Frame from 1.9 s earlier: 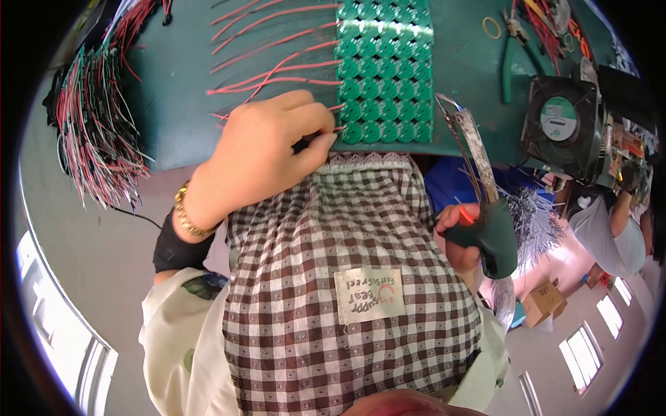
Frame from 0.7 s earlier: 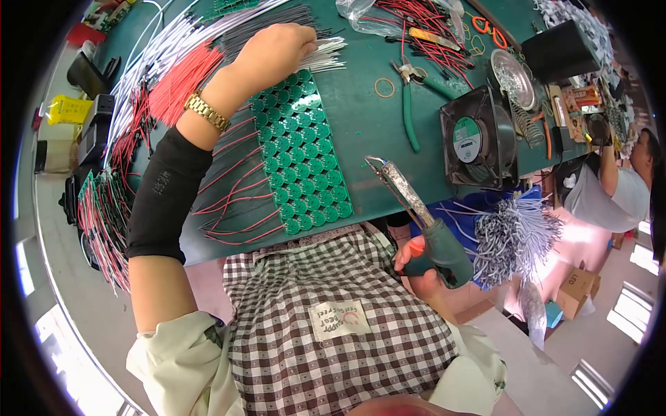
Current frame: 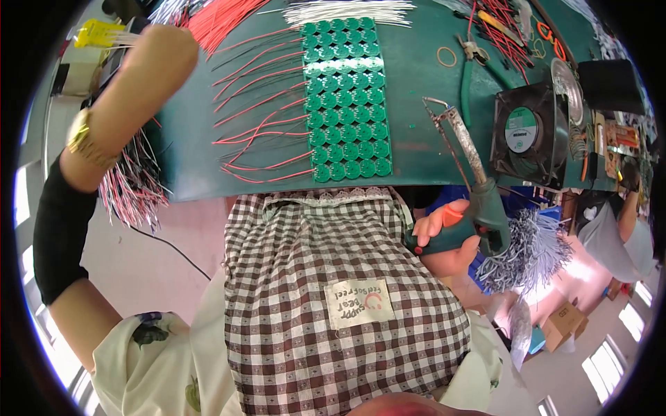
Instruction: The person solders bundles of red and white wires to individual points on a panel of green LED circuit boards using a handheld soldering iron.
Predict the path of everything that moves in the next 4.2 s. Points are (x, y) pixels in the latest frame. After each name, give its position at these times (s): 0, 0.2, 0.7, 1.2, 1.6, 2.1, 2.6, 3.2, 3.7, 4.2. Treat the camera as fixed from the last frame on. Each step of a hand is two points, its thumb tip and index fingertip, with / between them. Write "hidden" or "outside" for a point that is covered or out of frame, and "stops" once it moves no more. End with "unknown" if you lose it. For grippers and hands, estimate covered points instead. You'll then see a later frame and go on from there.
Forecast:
dark green soldering gun: (482, 188) (482, 170) (455, 142) (458, 168) (440, 166) (445, 166) (472, 153) (451, 153) (430, 148) (435, 145)
small bunch of white wires: (137, 41) (178, 44) (268, 65) (293, 109) (295, 109) (297, 107) (298, 105) (289, 78) (298, 99) (297, 100)
left hand: (191, 54)/(193, 48) (209, 68)/(208, 68) (281, 65)/(280, 61) (329, 100)/(327, 90) (331, 104)/(328, 93) unknown
right hand: (482, 247)/(451, 202) (490, 230)/(452, 189) (451, 217)/(436, 169) (430, 232)/(434, 186) (424, 233)/(421, 210) (425, 239)/(429, 196) (447, 225)/(453, 180) (430, 222)/(436, 176) (417, 217)/(416, 186) (419, 215)/(420, 188)

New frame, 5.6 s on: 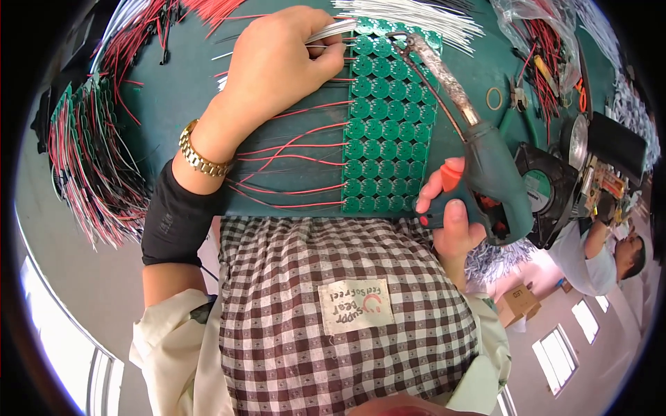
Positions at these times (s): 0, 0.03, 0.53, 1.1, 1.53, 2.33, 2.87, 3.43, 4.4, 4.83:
dark green soldering gun: (478, 130) (478, 131) (473, 140) (477, 138) (467, 140) (483, 133) (460, 127) (460, 119) (451, 128) (487, 180)
small bunch of white wires: (289, 48) (289, 47) (283, 33) (288, 15) (303, 33) (293, 28) (295, 24) (295, 24) (296, 32) (296, 37)
left hand: (336, 46)/(333, 37) (335, 45)/(332, 36) (328, 34)/(323, 28) (303, 16)/(311, 2) (338, 29)/(343, 18) (332, 21)/(330, 9) (334, 21)/(335, 11) (333, 34)/(332, 30) (336, 40)/(327, 35) unknown
right hand: (454, 204)/(455, 156) (453, 206)/(453, 156) (447, 218)/(444, 163) (435, 211)/(442, 159) (428, 215)/(438, 161) (449, 209)/(452, 157) (425, 203)/(433, 172) (425, 196)/(435, 164) (427, 203)/(427, 165) (439, 241)/(443, 190)

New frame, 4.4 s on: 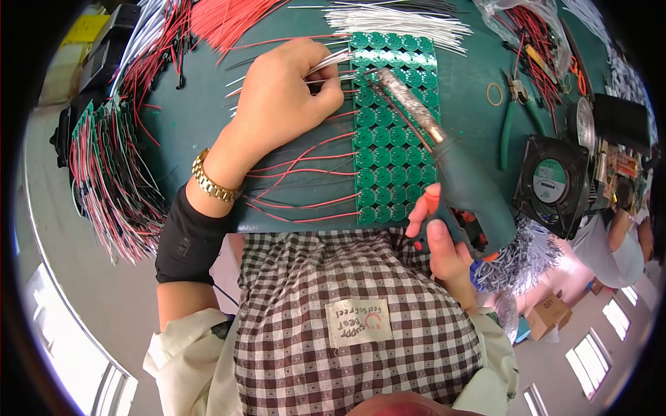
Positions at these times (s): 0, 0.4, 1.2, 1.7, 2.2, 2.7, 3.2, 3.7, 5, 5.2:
dark green soldering gun: (444, 148) (484, 193) (444, 186) (432, 175) (436, 179) (473, 200) (435, 203) (432, 198) (447, 207) (443, 212)
small bunch of white wires: (293, 77) (294, 82) (295, 91) (294, 91) (293, 87) (289, 84) (290, 123) (288, 120) (286, 131) (287, 132)
right hand: (428, 222)/(426, 186) (441, 258)/(443, 209) (415, 249)/(418, 215) (407, 238)/(409, 221) (411, 246)/(415, 203) (435, 258)/(443, 212) (422, 255)/(411, 235) (414, 249)/(408, 235) (427, 263)/(421, 222) (423, 260)/(413, 242)

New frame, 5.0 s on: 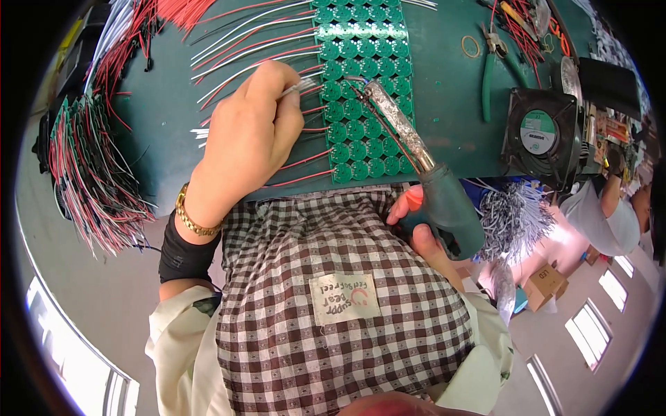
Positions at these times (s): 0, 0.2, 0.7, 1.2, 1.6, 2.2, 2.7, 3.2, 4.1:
dark green soldering gun: (433, 174) (429, 179) (416, 174) (430, 175) (432, 176) (429, 190) (418, 185) (441, 187) (424, 201)
small bunch of white wires: (258, 106) (259, 108) (257, 111) (255, 109) (255, 111) (258, 133) (256, 131) (257, 130) (260, 137)
left hand: (293, 94)/(294, 80) (298, 97)/(299, 90) (301, 100)/(297, 92) (300, 105)/(293, 94) (296, 99)/(292, 94) (301, 120)/(296, 117) (298, 116)/(295, 113) (302, 121)/(296, 115) (296, 135)/(300, 128)
right hand: (415, 233)/(407, 190) (410, 229)/(399, 212) (401, 224)/(395, 208) (405, 232)/(402, 192) (409, 235)/(403, 189) (414, 241)/(403, 215) (408, 235)/(397, 213) (419, 239)/(409, 205) (410, 241)/(405, 218)

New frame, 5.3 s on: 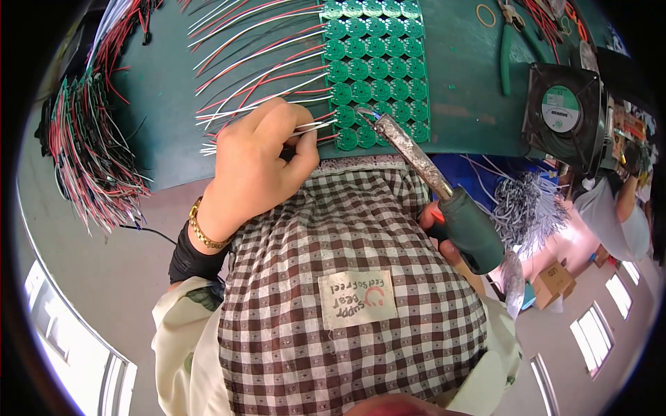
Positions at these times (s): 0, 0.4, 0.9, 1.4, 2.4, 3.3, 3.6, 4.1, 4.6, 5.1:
dark green soldering gun: (452, 200) (439, 197) (441, 200) (465, 198) (447, 212) (443, 209) (461, 207) (473, 206) (463, 214) (450, 211)
small bunch of white wires: (270, 135) (269, 135) (272, 135) (272, 136) (278, 140) (278, 144) (276, 144) (275, 143) (286, 136) (284, 137)
left hand: (305, 135)/(307, 127) (304, 134)/(303, 126) (307, 132)/(306, 128) (304, 133)/(306, 126) (315, 140)/(319, 133) (319, 142)/(320, 133) (315, 142)/(317, 133) (313, 141)/(315, 133) (331, 133)/(333, 125) (329, 135)/(329, 130)
right hand: (433, 239)/(429, 222) (426, 241)/(425, 209) (428, 241)/(424, 220) (433, 241)/(433, 212) (441, 268)/(430, 237) (435, 262)/(431, 225) (442, 250)/(431, 219) (441, 252)/(432, 224) (440, 240)/(428, 224) (439, 258)/(430, 226)

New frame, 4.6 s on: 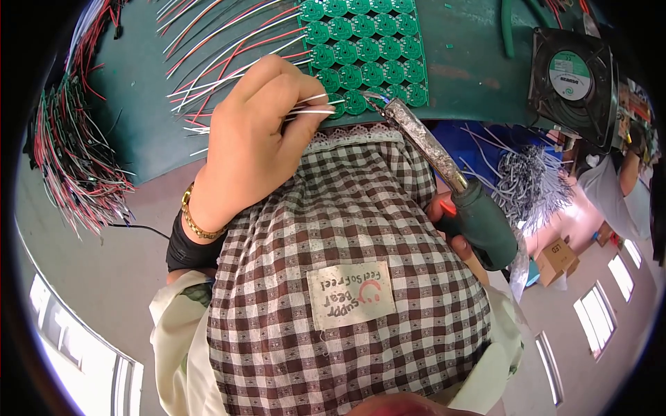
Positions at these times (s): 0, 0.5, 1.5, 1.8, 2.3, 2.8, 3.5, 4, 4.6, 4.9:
dark green soldering gun: (466, 192) (453, 190) (472, 179) (471, 182) (466, 184) (457, 183) (472, 182) (454, 167) (489, 178) (484, 171)
small bunch of white wires: (267, 118) (266, 120) (274, 97) (280, 85) (272, 108) (274, 111) (271, 115) (264, 100) (269, 101) (262, 105)
left hand: (317, 110)/(318, 102) (316, 113)/(314, 107) (308, 95)/(324, 73) (309, 83)/(331, 57) (300, 100)/(308, 93) (304, 103)/(307, 99) (304, 104)/(307, 99) (310, 80)/(309, 78) (315, 82)/(315, 80) (312, 89)/(313, 82)
right hand: (442, 220)/(430, 203) (442, 240)/(431, 205) (431, 218)/(438, 189) (445, 230)/(438, 195) (434, 224)/(430, 197) (438, 234)/(437, 202) (441, 232)/(434, 195) (445, 230)/(430, 188) (458, 226)/(445, 194) (450, 227)/(438, 180)

